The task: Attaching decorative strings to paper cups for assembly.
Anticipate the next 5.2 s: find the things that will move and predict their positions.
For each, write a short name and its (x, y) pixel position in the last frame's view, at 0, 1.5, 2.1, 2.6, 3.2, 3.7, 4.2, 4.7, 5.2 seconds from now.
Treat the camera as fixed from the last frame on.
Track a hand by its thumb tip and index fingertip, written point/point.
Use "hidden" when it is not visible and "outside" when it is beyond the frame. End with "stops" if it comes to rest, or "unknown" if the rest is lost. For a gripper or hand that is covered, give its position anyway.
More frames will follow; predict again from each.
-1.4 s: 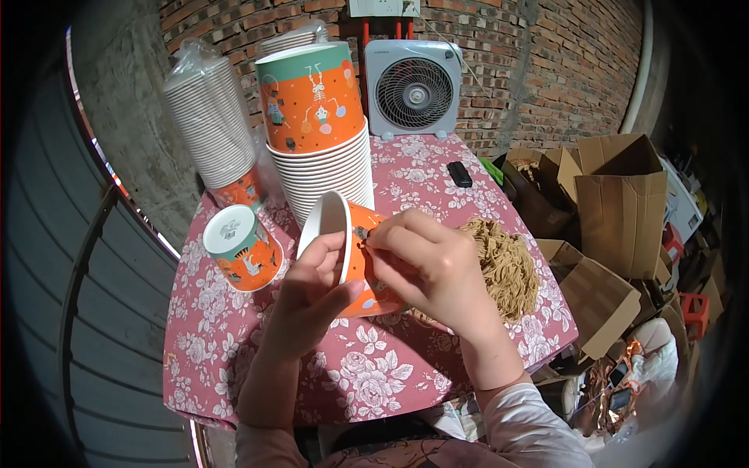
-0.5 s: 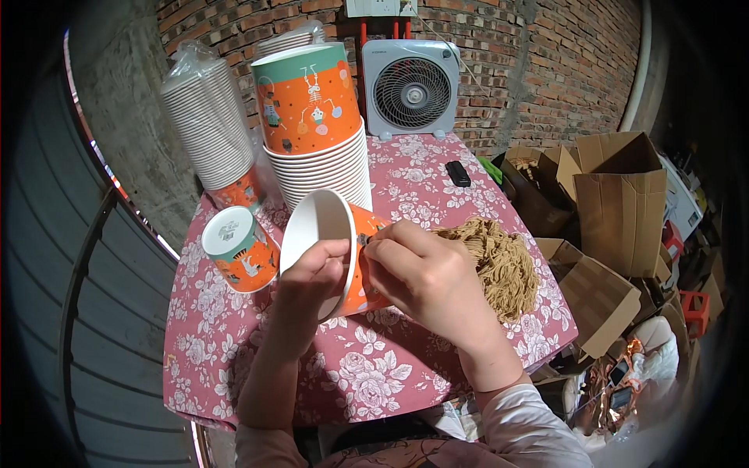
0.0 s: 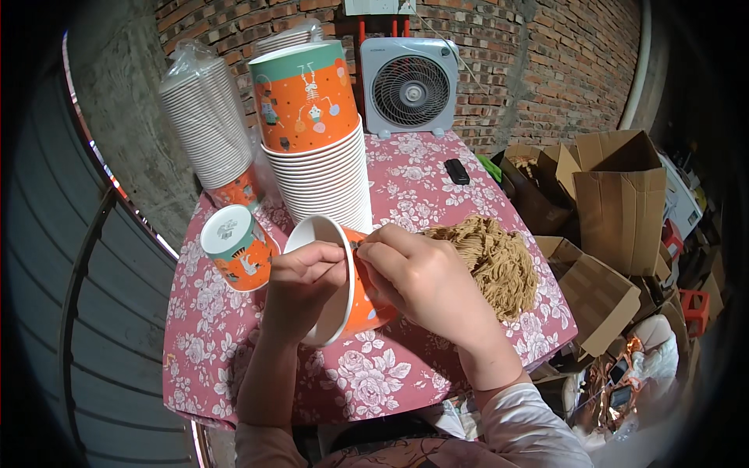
orange paper cup with white interior: (344, 282) (369, 362) (367, 365) (364, 351) (365, 347) (371, 331) (366, 314) stops
piece of tan twine: hidden (349, 281) (363, 285) (353, 264) (358, 267) (355, 260) (354, 251) (346, 273) (344, 266)
left hand: (344, 267)/(351, 257) (360, 307)/(373, 271) (345, 287)/(351, 293) (344, 282)/(349, 283) (351, 279)/(357, 283) (361, 268)/(341, 250) (356, 264)/(363, 256) (336, 276)/(335, 273) (332, 264)/(339, 267)
right hand: (381, 277)/(381, 263) (360, 283)/(360, 279) (383, 288)/(395, 279) (394, 278)/(365, 255) (373, 267)/(367, 256) (366, 260)/(363, 250) (373, 264)/(367, 252) (360, 279)/(358, 268) (354, 271)/(356, 261)

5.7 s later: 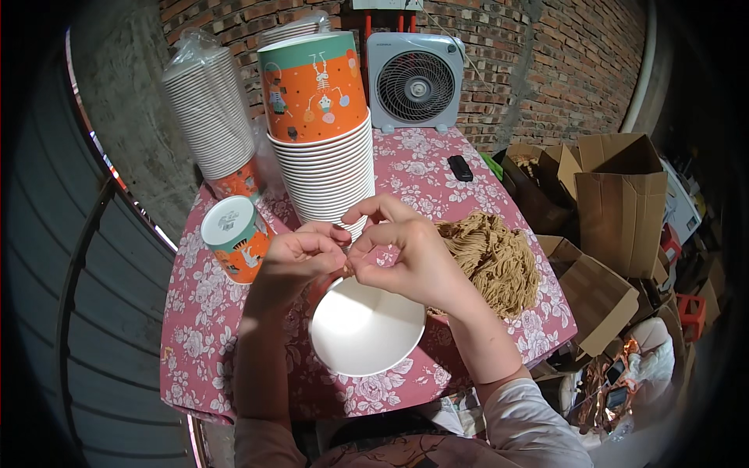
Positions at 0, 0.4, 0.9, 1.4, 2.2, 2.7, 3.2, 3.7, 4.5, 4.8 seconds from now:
orange paper cup with white interior: (367, 324) (352, 326) stops

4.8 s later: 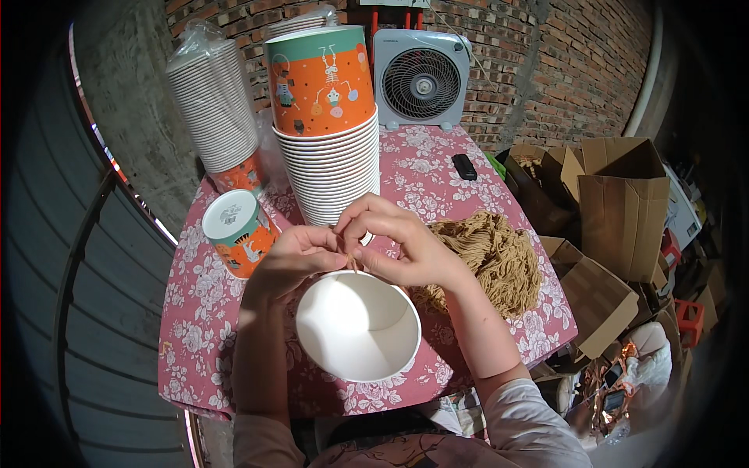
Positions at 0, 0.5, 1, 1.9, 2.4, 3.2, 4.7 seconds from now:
piece of tan twine: (353, 262) (354, 262) (349, 258) (351, 258) (356, 258) (355, 255) (368, 258)
left hand: (342, 258)/(350, 255) (341, 254)/(350, 253) (333, 251)/(339, 253) (339, 246)/(345, 247) (347, 242)/(349, 242) (349, 264)/(331, 210) (360, 272)/(349, 235)
right hand: (362, 259)/(353, 249) (362, 263)/(357, 253) (360, 256)/(352, 246) (355, 249)/(352, 242) (370, 250)/(366, 239) (373, 265)/(355, 255) (379, 264)/(370, 253)

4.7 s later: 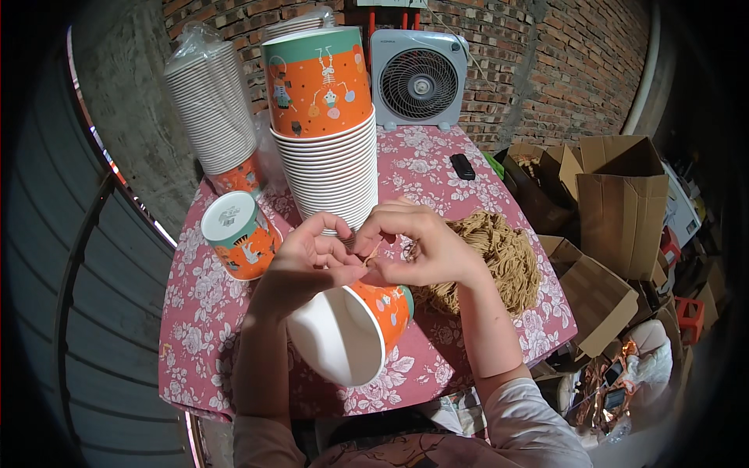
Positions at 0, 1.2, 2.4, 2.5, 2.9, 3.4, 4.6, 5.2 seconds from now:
orange paper cup with white interior: (351, 328) (368, 305) (383, 317) (385, 313) (382, 305) (382, 320) (369, 277) (375, 279)
piece of tan twine: (366, 259) (380, 229) (370, 228) (368, 228) (358, 248) (355, 262) (377, 212) (397, 259)
left hand: (358, 273)/(347, 236) (361, 260)/(358, 237) (363, 263)/(353, 251) (360, 267)/(353, 250) (356, 260)/(344, 241) (359, 263)/(344, 233) (327, 234)/(324, 237) (388, 285)/(397, 270)
right hand: (377, 265)/(368, 254) (391, 214)/(392, 206) (389, 204)/(395, 196) (388, 203)/(394, 193) (365, 239)/(373, 218) (371, 259)/(374, 251) (443, 181)/(420, 177) (413, 193)/(392, 188)

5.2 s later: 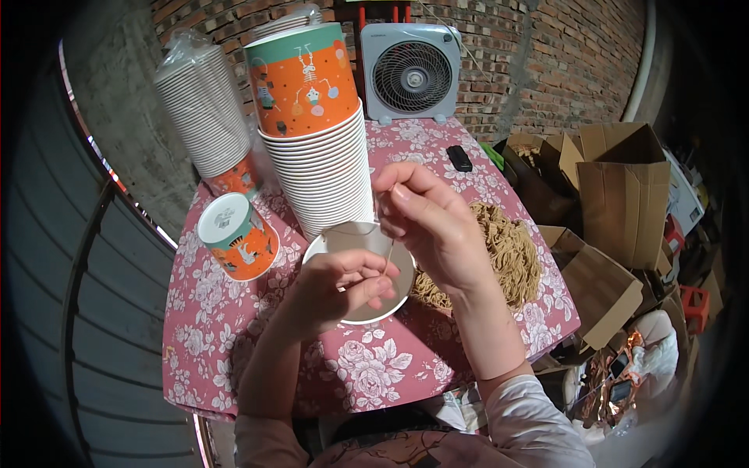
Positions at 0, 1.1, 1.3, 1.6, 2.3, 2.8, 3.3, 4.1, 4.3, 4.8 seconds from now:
orange paper cup with white interior: (359, 273) (359, 273) (359, 273) (360, 266) (329, 247) (322, 257) (337, 263) (329, 253) (328, 255) (317, 275)
piece of tan twine: (387, 255) (361, 243) (348, 243) (348, 224) hidden hidden hidden (349, 239) (348, 246) (344, 254)
left hand: (381, 282)/(391, 267) (343, 243)/(345, 237) (336, 241)/(328, 234) (382, 319)/(389, 290) (326, 256)/(317, 221) (319, 259)/(314, 227) (323, 265)/(319, 255) (334, 272)/(330, 284) (333, 274)/(328, 288) (323, 260)/(331, 251)
right hand: (398, 188)/(377, 183) (355, 255)/(354, 230) (366, 245)/(367, 234) (382, 221)/(388, 207) (366, 275)/(358, 259) (364, 276)/(352, 257) (364, 281)/(346, 262) (368, 247)/(373, 233) (370, 254)/(370, 241) (363, 260)/(369, 244)

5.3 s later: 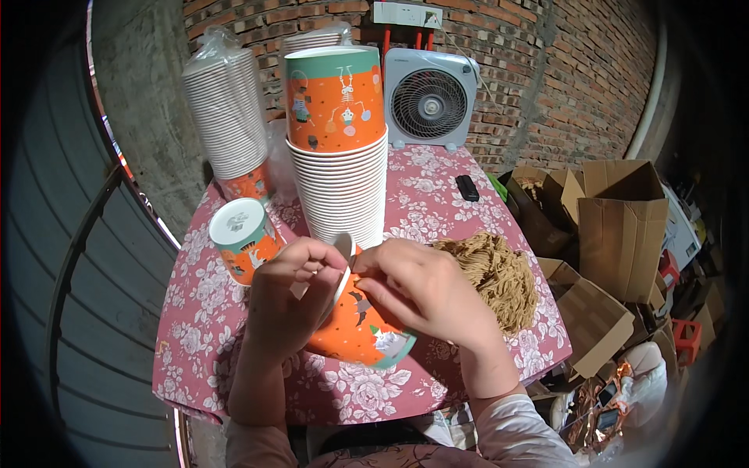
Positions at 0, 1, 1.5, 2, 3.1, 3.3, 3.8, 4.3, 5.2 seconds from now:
orange paper cup with white interior: (356, 309) (367, 336) (354, 349) (365, 340) (377, 329) (376, 318) (374, 338) (381, 345) (401, 332)
piece of tan twine: (352, 271) (358, 275) (367, 277) (364, 274) (374, 263) (381, 267) (363, 288) (363, 302) (379, 276)
left hand: (335, 272)/(335, 268) (363, 284)/(361, 276) (352, 278)/(350, 273) (356, 282)/(356, 278) (366, 262)/(358, 239) (374, 266)/(369, 248) (355, 282)/(345, 278) (354, 292)/(349, 291) (369, 278)/(369, 271)
right hand: (368, 285)/(368, 269) (372, 275)/(367, 269) (404, 302)/(402, 290) (384, 274)/(368, 261) (381, 257)/(376, 250) (390, 256)/(388, 249) (377, 276)/(375, 267) (356, 286)/(354, 282) (385, 268)/(382, 259)

